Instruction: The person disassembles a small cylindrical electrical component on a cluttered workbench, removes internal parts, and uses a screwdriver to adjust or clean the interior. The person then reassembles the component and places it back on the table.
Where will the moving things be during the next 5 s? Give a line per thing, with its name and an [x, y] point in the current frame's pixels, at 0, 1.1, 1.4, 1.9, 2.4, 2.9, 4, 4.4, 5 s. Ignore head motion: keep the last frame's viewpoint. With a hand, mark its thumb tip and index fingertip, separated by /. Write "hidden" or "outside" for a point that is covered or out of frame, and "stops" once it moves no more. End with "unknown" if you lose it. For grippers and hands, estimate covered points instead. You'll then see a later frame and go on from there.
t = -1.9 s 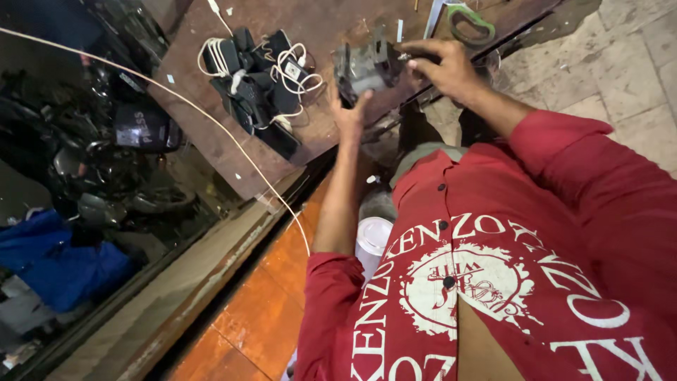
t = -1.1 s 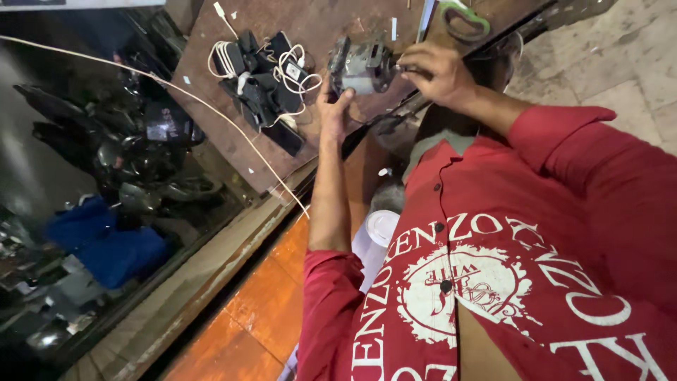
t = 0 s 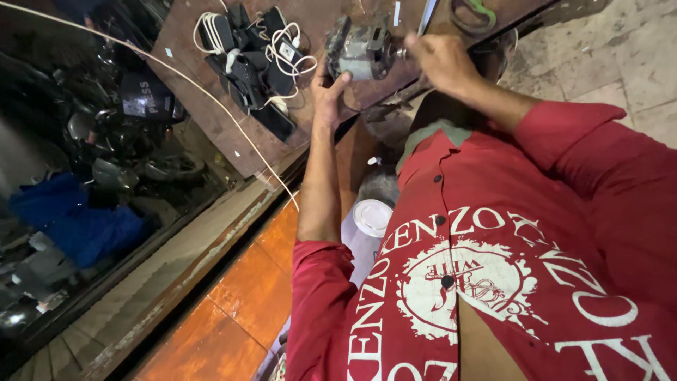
small grey electric motor: [361, 51] [360, 54] [358, 54] [354, 51] [359, 47] [368, 36] [374, 30] [373, 28] [368, 32]
left hand: [347, 76]/[334, 49] [347, 78]/[333, 51] [346, 78]/[333, 53] [344, 74]/[328, 49] [352, 69]/[333, 45] [363, 63]/[340, 37] [367, 55]/[338, 32] [368, 53]/[337, 31] [377, 59]/[342, 25]
right hand: [409, 42]/[412, 52] [401, 55]/[413, 64] [399, 57]/[410, 64] [391, 59]/[400, 51] [393, 53]/[396, 41] [418, 21]/[416, 45] [419, 19]/[415, 27] [418, 19]/[421, 7] [387, 57]/outside

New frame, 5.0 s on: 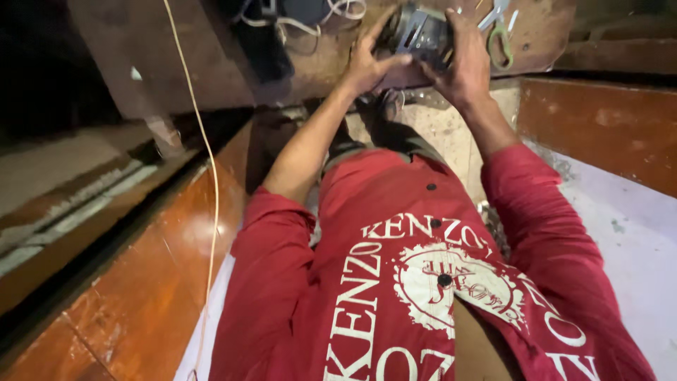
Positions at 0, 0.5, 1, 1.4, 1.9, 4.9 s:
left hand: [406, 62]/[391, 11] [404, 46]/[394, 22] stops
right hand: [422, 66]/[454, 7] [426, 73]/[449, 24] [428, 70]/[444, 22] [426, 67]/[445, 20] [426, 63]/[444, 10] [542, 96]/[555, 81]

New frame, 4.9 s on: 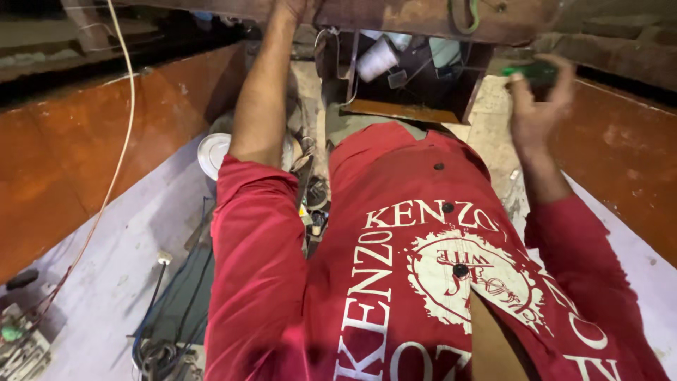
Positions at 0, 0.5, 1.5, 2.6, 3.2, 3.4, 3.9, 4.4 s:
green-handled screwdriver: [524, 72] [519, 47] outside outside outside outside outside outside
right hand: [514, 73]/[533, 59] [523, 43]/[543, 33] outside outside outside outside outside outside

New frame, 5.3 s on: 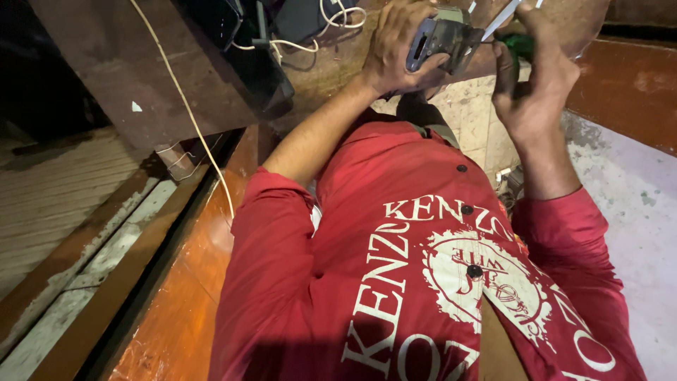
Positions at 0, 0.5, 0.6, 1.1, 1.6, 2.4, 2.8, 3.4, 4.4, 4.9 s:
small grey electric motor: [442, 40] [441, 41] [443, 39] [442, 39] [440, 39] [440, 36] [438, 36] [439, 36] [447, 28] [451, 14]
green-handled screwdriver: [508, 43] [506, 50] [496, 61] [493, 61] [492, 60] [487, 55] [477, 69] [485, 57] [587, 43] [532, 75]
left hand: [443, 57]/[429, 9] [444, 56]/[430, 8] [444, 54]/[429, 6] [443, 55]/[428, 7] [440, 55]/[426, 8] [442, 52]/[423, 6] [443, 52]/[423, 5] [444, 54]/[427, 7] [448, 43]/outside [451, 29]/outside
right hand: [506, 40]/[526, 12] [506, 46]/[518, 33] [493, 60]/[500, 55] [492, 60]/[496, 58] [488, 56]/[493, 49] [483, 44]/[489, 41] [472, 57]/[474, 56] [489, 46]/[492, 45] [564, 66]/[636, 22] [520, 84]/[566, 43]

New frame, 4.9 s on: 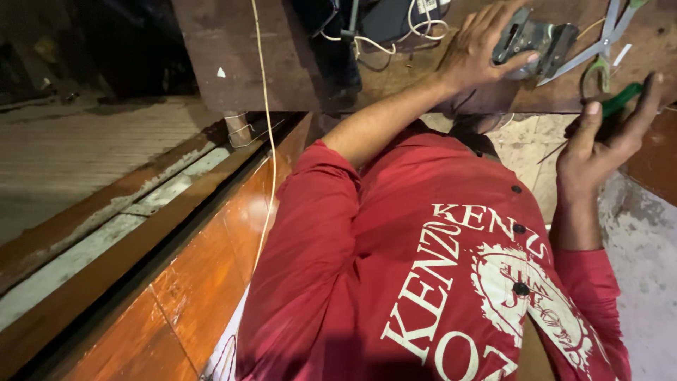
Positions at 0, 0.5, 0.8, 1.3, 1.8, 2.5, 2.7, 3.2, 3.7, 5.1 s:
small grey electric motor: [534, 44] [535, 32] [531, 32] [535, 51] [539, 52] [540, 56] [537, 56] [535, 52] [535, 41] [542, 24]
green-handled screwdriver: [603, 112] [600, 115] [614, 116] [621, 83] [582, 85] [566, 73] [557, 72] [567, 81] [642, 115] [602, 118]
left hand: [530, 59]/outside [538, 38]/outside [539, 41]/outside [532, 68]/[520, 13] [533, 67]/[525, 13] [527, 73]/[524, 19] [529, 73]/[522, 19] [525, 73]/[518, 16] [534, 53]/outside [544, 38]/outside
right hand: [588, 118]/[645, 87] [588, 123]/[640, 90] [600, 114]/[648, 96] [606, 94]/[641, 98] [569, 95]/[589, 92] [560, 81]/[577, 59] [557, 82]/[567, 65] [570, 89]/[595, 73] [635, 112]/[668, 108] [598, 109]/[623, 97]

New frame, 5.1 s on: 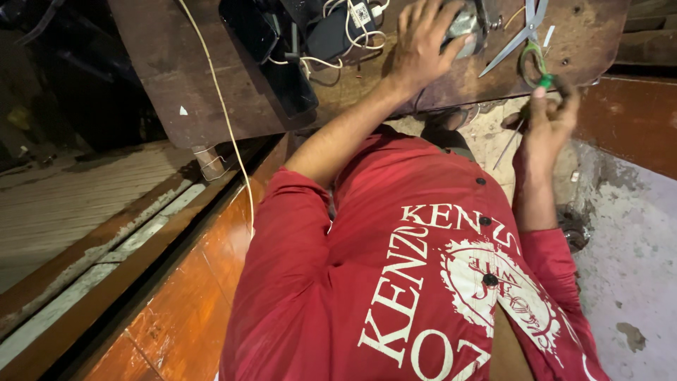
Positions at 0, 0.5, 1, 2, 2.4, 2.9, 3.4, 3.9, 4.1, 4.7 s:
small grey electric motor: [463, 25] hidden hidden [429, 29] [425, 33] [422, 35] [424, 33] [425, 38] [439, 16] [442, 29]
green-handled screwdriver: [534, 101] [505, 90] [510, 69] outside outside outside outside outside outside hidden
wooden drawer: hidden hidden hidden [448, 116] [454, 117] [446, 120] [444, 120] [447, 126] [485, 120] [488, 126]
right hand: [533, 91]/[553, 75] [499, 98]/[505, 89] [495, 84]/[504, 71] [461, 112]/[472, 109] [470, 108]/[476, 90] [466, 114]/[469, 110] [465, 112]/[470, 107] [458, 120]/[463, 130] [482, 119]/[484, 135] [489, 132]/[493, 138]

